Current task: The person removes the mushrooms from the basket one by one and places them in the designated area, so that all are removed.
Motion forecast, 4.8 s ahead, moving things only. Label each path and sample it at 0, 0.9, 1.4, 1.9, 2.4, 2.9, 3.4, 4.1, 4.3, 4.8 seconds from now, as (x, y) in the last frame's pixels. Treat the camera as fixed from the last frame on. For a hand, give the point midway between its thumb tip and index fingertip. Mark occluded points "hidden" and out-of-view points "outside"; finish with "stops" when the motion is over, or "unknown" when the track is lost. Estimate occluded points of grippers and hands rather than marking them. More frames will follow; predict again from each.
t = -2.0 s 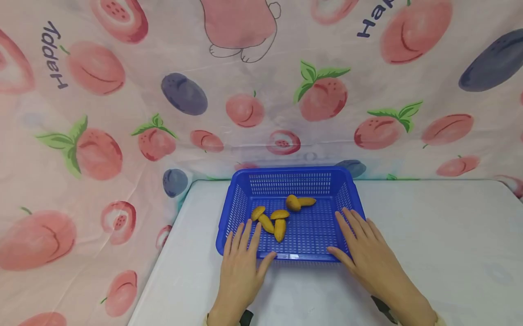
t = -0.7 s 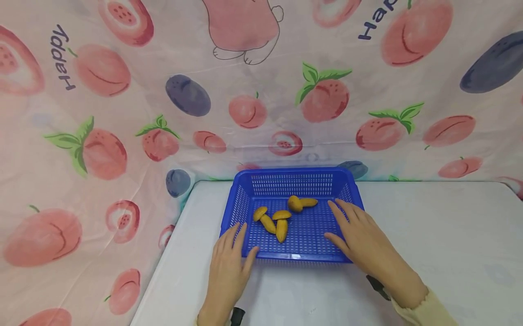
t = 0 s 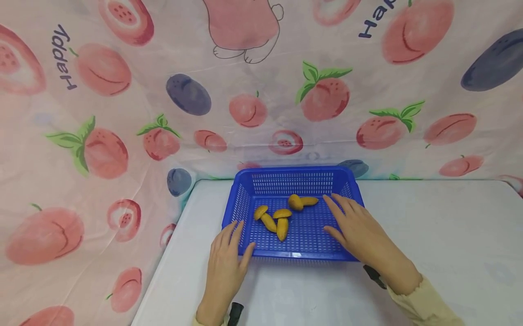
left hand: (250, 232) (245, 227) (243, 225) (241, 222) (240, 219) (238, 215) (238, 213) stops
right hand: (326, 212) (325, 206) (323, 204) (319, 201) (314, 199) (311, 198) (308, 198) stops

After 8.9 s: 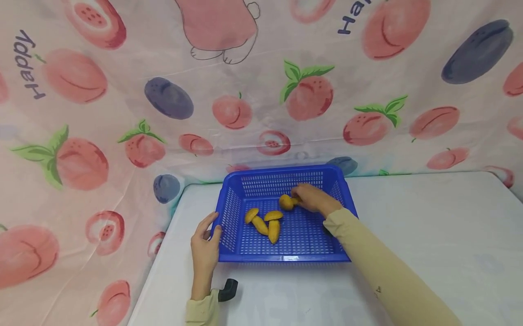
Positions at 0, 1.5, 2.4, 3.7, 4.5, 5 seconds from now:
yellow toy mushroom: (293, 202) (291, 200) (294, 194) (303, 189) (318, 187) (325, 188)
right hand: (296, 200) (296, 202) (298, 195) (309, 190) (326, 191) (333, 191)

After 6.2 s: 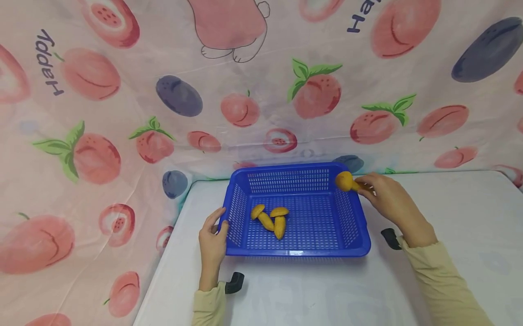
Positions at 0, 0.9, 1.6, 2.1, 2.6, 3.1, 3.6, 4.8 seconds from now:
yellow toy mushroom: (351, 185) (366, 184) (374, 185) (376, 189) (377, 193) stops
right hand: (359, 187) (371, 189) (378, 190) (381, 194) (382, 197) (383, 201) (383, 202) (379, 194)

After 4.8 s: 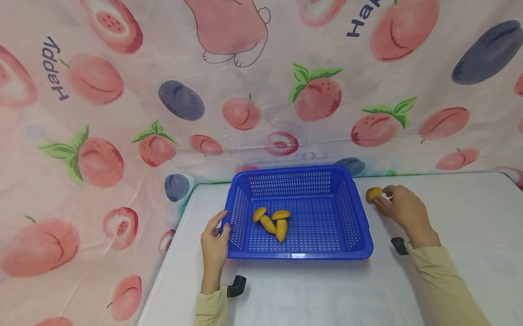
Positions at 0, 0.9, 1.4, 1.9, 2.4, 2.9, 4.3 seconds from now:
right hand: (381, 196) (368, 189) (364, 182) (356, 179) (349, 178) (339, 178) (316, 188)

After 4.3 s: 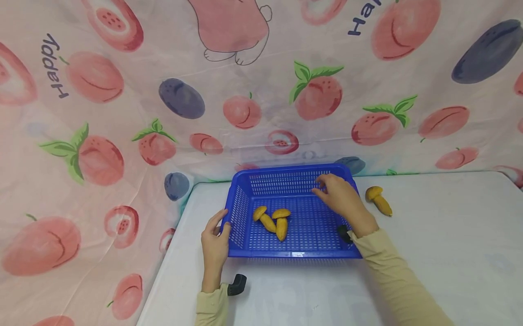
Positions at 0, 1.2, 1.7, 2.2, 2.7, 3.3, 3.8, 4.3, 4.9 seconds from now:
right hand: (316, 187) (304, 193) (300, 196) (296, 199) (293, 201) (290, 204) (286, 206) (284, 210) (282, 213)

